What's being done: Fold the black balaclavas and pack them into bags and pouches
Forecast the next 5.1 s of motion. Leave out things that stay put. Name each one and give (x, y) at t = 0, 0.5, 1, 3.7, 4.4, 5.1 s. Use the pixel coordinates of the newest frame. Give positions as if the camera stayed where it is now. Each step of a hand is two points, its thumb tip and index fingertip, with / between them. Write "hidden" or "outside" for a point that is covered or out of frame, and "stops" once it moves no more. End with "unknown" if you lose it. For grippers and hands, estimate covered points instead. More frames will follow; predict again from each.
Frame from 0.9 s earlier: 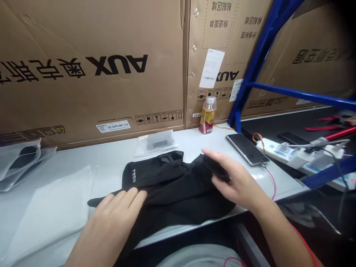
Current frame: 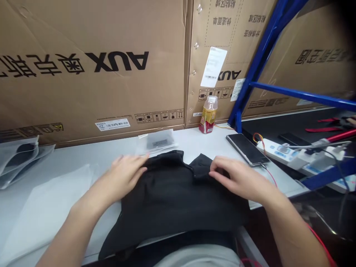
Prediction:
small frosted zip bag with label: (156, 142) (156, 142) (156, 142) (147, 190) (168, 185) (164, 185)
left hand: (143, 165)/(151, 155) (180, 182)/(179, 159) (165, 212)/(167, 181) unknown
right hand: (213, 171)/(215, 175) (195, 187)/(193, 165) (192, 191)/(187, 171) (189, 193)/(183, 202) (184, 208)/(183, 212) (187, 197)/(185, 209)

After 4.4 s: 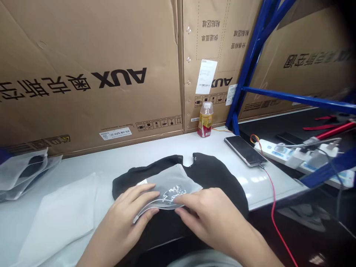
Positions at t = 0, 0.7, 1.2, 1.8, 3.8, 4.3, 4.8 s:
small frosted zip bag with label: (167, 187) (164, 187) (166, 185) (163, 188) (61, 211) stops
black fabric balaclava: hidden hidden hidden hidden (171, 185) (181, 194) (179, 183)
left hand: (155, 211)/(161, 196) (154, 208)/(159, 198) (151, 210)/(159, 199) (152, 211)/(160, 202) (143, 234)/(143, 185) (166, 199)/(180, 197) (131, 159)/(157, 148)
right hand: (183, 209)/(182, 213) (186, 199)/(185, 210) (184, 197)/(184, 206) (194, 190)/(192, 200) (196, 183)/(194, 179) (194, 187)/(189, 184) (208, 163)/(197, 151)

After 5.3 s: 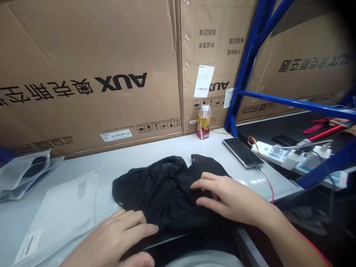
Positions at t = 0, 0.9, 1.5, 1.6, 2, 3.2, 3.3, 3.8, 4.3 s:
black fabric balaclava: (167, 200) (173, 202) (176, 200) (177, 200) (177, 206) (176, 197) stops
right hand: (200, 202)/(192, 191) (203, 157)/(202, 151) (206, 160)/(204, 155) (207, 160)/(203, 153) (187, 204)/(187, 173) (186, 194)/(187, 169) (186, 194)/(188, 169) unknown

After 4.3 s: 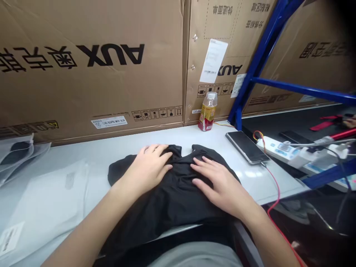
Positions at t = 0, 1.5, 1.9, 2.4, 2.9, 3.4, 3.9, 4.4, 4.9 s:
black fabric balaclava: (174, 193) (161, 190) (159, 195) (167, 197) (169, 184) (165, 181) (181, 179) (163, 180) (164, 180)
left hand: (171, 165)/(173, 156) (124, 165)/(132, 167) (124, 218)/(139, 195) unknown
right hand: (195, 178)/(192, 162) (184, 156)/(177, 159) (203, 198)/(191, 185) (229, 201)/(222, 200) (210, 175)/(204, 169) (189, 190)/(179, 172) (216, 175)/(222, 176) (175, 199)/(168, 180) (175, 195)/(168, 187)

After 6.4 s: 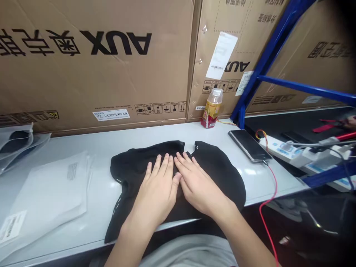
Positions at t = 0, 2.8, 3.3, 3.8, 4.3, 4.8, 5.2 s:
small frosted zip bag with label: (48, 194) (142, 177) (144, 178) (139, 180) (134, 181) stops
black fabric balaclava: (174, 174) (176, 169) (174, 172) (166, 176) (171, 168) (171, 172) (165, 176)
left hand: (177, 176)/(174, 159) (139, 196)/(136, 194) (127, 184)/(137, 178) unknown
right hand: (181, 176)/(173, 159) (174, 192)/(159, 183) (174, 185)/(171, 172) (169, 175)/(178, 162) (176, 165)/(184, 149) (169, 180)/(169, 162) (173, 182)/(163, 171)

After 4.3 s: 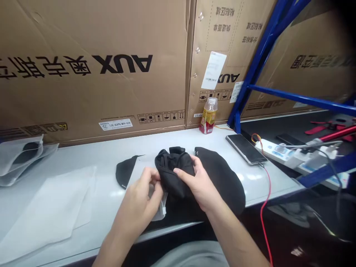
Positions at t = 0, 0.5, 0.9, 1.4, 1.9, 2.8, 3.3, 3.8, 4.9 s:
small frosted zip bag with label: (144, 182) (144, 180) (145, 182) (147, 185) (146, 189) (141, 181) (155, 186) (155, 189) (141, 193)
black fabric balaclava: (174, 172) (173, 175) (168, 180) (156, 186) hidden hidden hidden hidden hidden
left hand: (159, 182)/(159, 186) (162, 182)/(163, 185) (161, 181)/(161, 186) (158, 180)/(159, 171) (151, 186)/(153, 164) (148, 204)/(161, 179) (147, 200)/(165, 179) (125, 214)/(146, 193) (91, 206)/(106, 202)
right hand: (178, 168)/(184, 154) (172, 183)/(172, 166) (175, 185)/(166, 175) (159, 197)/(155, 192) (155, 196)/(135, 183) (178, 194)/(161, 179) (183, 181)/(173, 187) (174, 208)/(166, 201) (177, 178)/(176, 183)

